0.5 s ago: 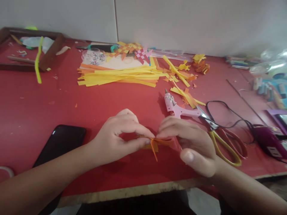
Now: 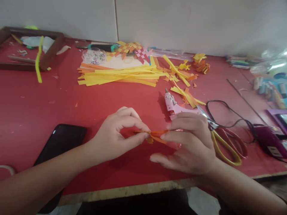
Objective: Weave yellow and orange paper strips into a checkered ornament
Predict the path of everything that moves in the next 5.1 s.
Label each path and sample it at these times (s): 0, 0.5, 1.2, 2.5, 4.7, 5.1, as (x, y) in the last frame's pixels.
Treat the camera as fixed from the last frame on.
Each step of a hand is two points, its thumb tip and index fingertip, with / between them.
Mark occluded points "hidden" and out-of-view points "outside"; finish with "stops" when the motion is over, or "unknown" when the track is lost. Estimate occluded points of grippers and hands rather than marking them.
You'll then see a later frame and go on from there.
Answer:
yellow and orange woven paper piece: (152, 136) (150, 147) (144, 145) (149, 136) (136, 107) (149, 149)
scissors with yellow and red handles: (217, 131) (217, 131) (217, 131) (217, 131) outside (143, 110)
left hand: (146, 132)/(148, 134) (150, 140)/(150, 143) (148, 134)/(147, 138) (149, 127)/(141, 135) (137, 104)/(130, 106) (147, 141)/(141, 135)
right hand: (149, 151)/(161, 139) (155, 138)/(162, 142) (153, 136)/(158, 132) (155, 124)/(158, 130) outside/(254, 144) (150, 131)/(146, 113)

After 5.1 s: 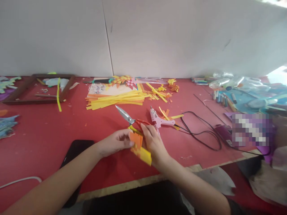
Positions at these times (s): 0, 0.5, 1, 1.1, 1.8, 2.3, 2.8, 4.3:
yellow and orange woven paper piece: (138, 148) (137, 136) (134, 130) (134, 130) (134, 129) (138, 140) (142, 143) (139, 139)
pink hot glue gun: (158, 119) (156, 119) (179, 136) (180, 135) (178, 122) stops
scissors with yellow and red handles: (135, 123) (126, 117) (126, 117) (126, 117) (126, 117) (131, 123) (141, 126) (144, 120)
left hand: (135, 141)/(133, 140) (135, 134)/(127, 134) (131, 127)/(124, 131) (132, 127)/(124, 130) (131, 126)/(125, 129) (135, 136)/(132, 138) (139, 138)/(137, 139) (136, 135)/(133, 137)
right hand: (140, 138)/(136, 125) (169, 125)/(161, 116) (189, 129)/(178, 129) (187, 128)/(178, 129) (188, 113)/(177, 116) (141, 126)/(139, 124) (144, 125)/(142, 124) (142, 131)/(144, 129)

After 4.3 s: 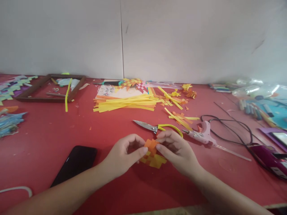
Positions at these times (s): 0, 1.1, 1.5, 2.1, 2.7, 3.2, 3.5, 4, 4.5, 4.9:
yellow and orange woven paper piece: (152, 154) (150, 159) (151, 160) (152, 157) (155, 160) (150, 157) (151, 156) (152, 154) stops
left hand: (148, 148)/(143, 149) (146, 149)/(142, 145) (143, 146)/(143, 146) (145, 148)/(144, 144) (151, 156)/(148, 154) (147, 154)/(147, 155) (149, 156)/(149, 147) (148, 154)/(147, 143) (145, 153)/(151, 151) (145, 152)/(149, 151)
right hand: (156, 144)/(157, 140) (157, 153)/(152, 148) (154, 148)/(155, 138) (155, 146)/(157, 136) (156, 146)/(156, 136) (152, 155)/(151, 153) (153, 148)/(154, 151) (154, 149)/(152, 150) (155, 153)/(152, 155) (153, 150)/(156, 136)

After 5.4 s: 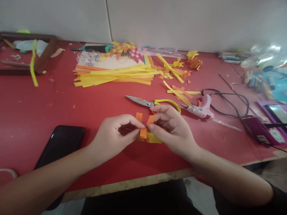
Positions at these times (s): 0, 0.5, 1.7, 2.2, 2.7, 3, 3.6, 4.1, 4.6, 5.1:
left hand: (139, 130)/(142, 130) (144, 126)/(140, 129) (142, 125)/(137, 114) (136, 122)/(138, 115) (142, 127)/(139, 129) (144, 126)/(139, 119) (147, 132)/(139, 117) (147, 131)/(139, 120) (149, 135)/(143, 124) (149, 127)/(141, 126)

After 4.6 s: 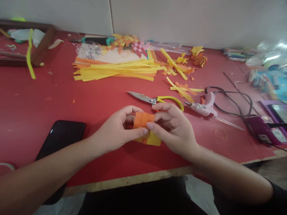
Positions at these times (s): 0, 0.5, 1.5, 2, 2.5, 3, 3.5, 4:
yellow and orange woven paper piece: (146, 129) (147, 127) (148, 128) (146, 125) (146, 121) (147, 122) (146, 126) (150, 127)
left hand: (152, 132)/(146, 120) (152, 124)/(144, 122) (148, 122)/(144, 111) (143, 115)/(131, 109) (145, 122)/(147, 112) (148, 124)/(144, 109) (148, 123)/(141, 111) (147, 119)/(144, 126)
right hand: (148, 124)/(153, 110) (149, 122)/(154, 109) (149, 125)/(150, 121) (151, 124)/(145, 125) (152, 122)/(145, 123) (151, 123)/(161, 105) (152, 136)/(155, 121) (148, 123)/(151, 124)

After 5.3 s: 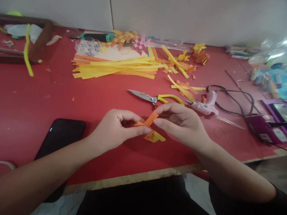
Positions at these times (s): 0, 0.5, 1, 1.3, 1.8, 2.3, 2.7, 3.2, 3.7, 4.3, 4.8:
yellow and orange woven paper piece: (149, 128) (144, 118) (136, 110) (139, 119) (145, 150) (145, 145) (147, 154) (147, 154) (137, 115) (135, 112) (137, 115)
scissors with yellow and red handles: (157, 100) (157, 100) (157, 100) (157, 100) (157, 100) (157, 100) (157, 100) (157, 100) (157, 100) (164, 114) hidden
left hand: (153, 130)/(147, 130) (147, 117)/(140, 121) (139, 111)/(131, 112) (140, 121)/(133, 120) (146, 149)/(144, 148) (141, 140)/(143, 145) (144, 152)/(145, 153) (143, 152)/(144, 153) (136, 112)/(124, 117) (136, 109)/(130, 115) (138, 111)/(129, 105)
right hand: (155, 118)/(156, 115) (177, 113)/(167, 106) unknown

